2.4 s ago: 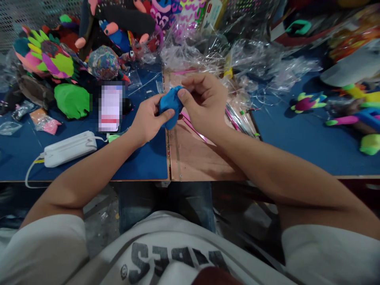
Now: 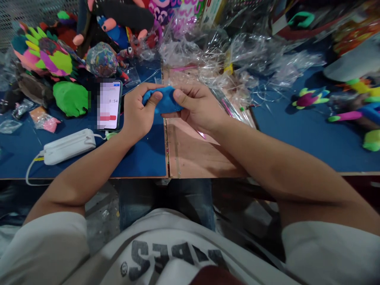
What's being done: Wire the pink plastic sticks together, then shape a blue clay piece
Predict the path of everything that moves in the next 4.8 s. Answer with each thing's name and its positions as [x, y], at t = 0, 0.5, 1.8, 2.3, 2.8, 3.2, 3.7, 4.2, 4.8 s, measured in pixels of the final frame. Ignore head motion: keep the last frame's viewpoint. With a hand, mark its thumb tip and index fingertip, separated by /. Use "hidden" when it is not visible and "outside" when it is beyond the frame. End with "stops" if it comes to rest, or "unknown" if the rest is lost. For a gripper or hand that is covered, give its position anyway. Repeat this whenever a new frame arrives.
large blue clay piece: [164, 100] [163, 93] [154, 101] [162, 98] [158, 96] [159, 107] [156, 111] [154, 107] [163, 108]
left hand: [168, 87]/[164, 91] [161, 82]/[157, 84] [149, 74]/[161, 81] [162, 93]/[168, 73] [159, 110]/[174, 61] [140, 91]/[161, 60] [147, 82]/[166, 72] [153, 83]/[166, 75] [166, 88]/[171, 88]
right hand: [169, 89]/[167, 101] [175, 93]/[176, 95] [151, 135]/[151, 87] [156, 147]/[160, 85] [161, 150]/[143, 100] [157, 152]/[155, 88] [165, 120]/[168, 74] [158, 107]/[162, 108] [165, 100]/[168, 103]

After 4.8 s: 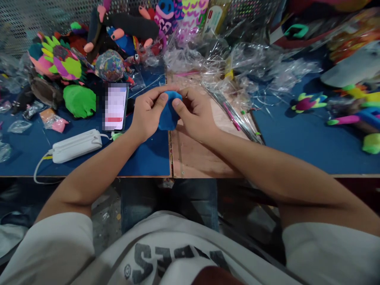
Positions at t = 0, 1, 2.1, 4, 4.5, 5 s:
large blue clay piece: [169, 110] [178, 108] [171, 110] [177, 112] [160, 94] [166, 73]
left hand: [172, 91]/[176, 91] [174, 120]/[184, 103] [178, 113]/[186, 103] [172, 100]/[177, 95] [141, 90]/[154, 72] [173, 97]/[170, 83]
right hand: [172, 102]/[173, 105] [187, 115]/[174, 101] [181, 120]/[175, 112] [173, 99]/[175, 89] [168, 106]/[172, 111] [179, 88]/[173, 102]

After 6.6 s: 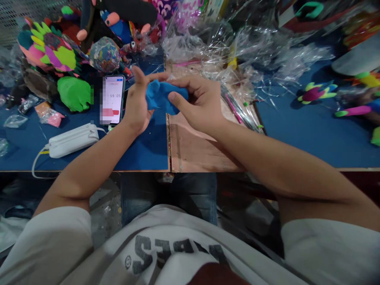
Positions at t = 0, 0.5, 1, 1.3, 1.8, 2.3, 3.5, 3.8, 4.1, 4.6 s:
large blue clay piece: [164, 97] [164, 95] [163, 93] [157, 87] [162, 99] [167, 111] [175, 115] [173, 118] [175, 121] [176, 117]
left hand: [134, 59]/[166, 81] [160, 73]/[164, 72] [152, 66]/[160, 66] [122, 61]/[147, 50] [177, 108]/[181, 94] [139, 66]/[180, 66] [168, 77]/[190, 71] [158, 80]/[168, 50] [172, 84]/[169, 55] [175, 80]/[180, 52]
right hand: [166, 93]/[168, 91] [167, 88]/[170, 83] [165, 88]/[171, 97] [166, 87]/[167, 97] [133, 148]/[123, 104] [195, 111]/[186, 27] [207, 84]/[180, 34] [190, 94]/[179, 38] [173, 91]/[170, 60] [182, 84]/[176, 73]

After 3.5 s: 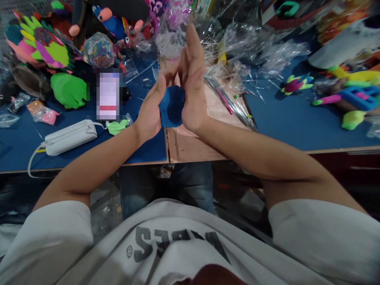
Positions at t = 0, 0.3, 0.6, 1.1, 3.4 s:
large blue clay piece: [172, 106] [170, 109] [171, 114] [173, 109] [190, 95]
left hand: [164, 70]/[184, 64] [154, 73]/[163, 45] [168, 77]/[163, 51] [171, 74]/[174, 47] [122, 70]/[152, 52]
right hand: [201, 72]/[174, 28] [186, 82]/[173, 32] [170, 83]/[165, 54] [178, 74]/[172, 65] [211, 47]/[169, 30]

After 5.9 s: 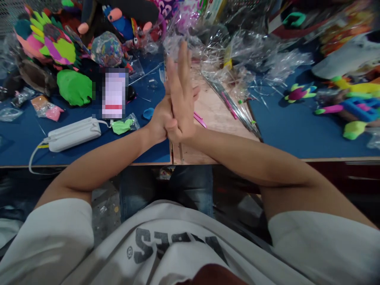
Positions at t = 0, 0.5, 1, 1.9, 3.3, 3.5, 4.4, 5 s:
large blue clay piece: hidden [172, 120] [179, 102] [163, 93] [161, 95] [162, 95] [167, 86] [168, 80]
right hand: [151, 116]/[157, 61] [161, 146]/[147, 83] [204, 112]/[189, 35] [168, 82]/[169, 92] [152, 105]/[168, 106] [152, 106]/[172, 107] [165, 86]/[167, 92] [167, 86]/[163, 91]

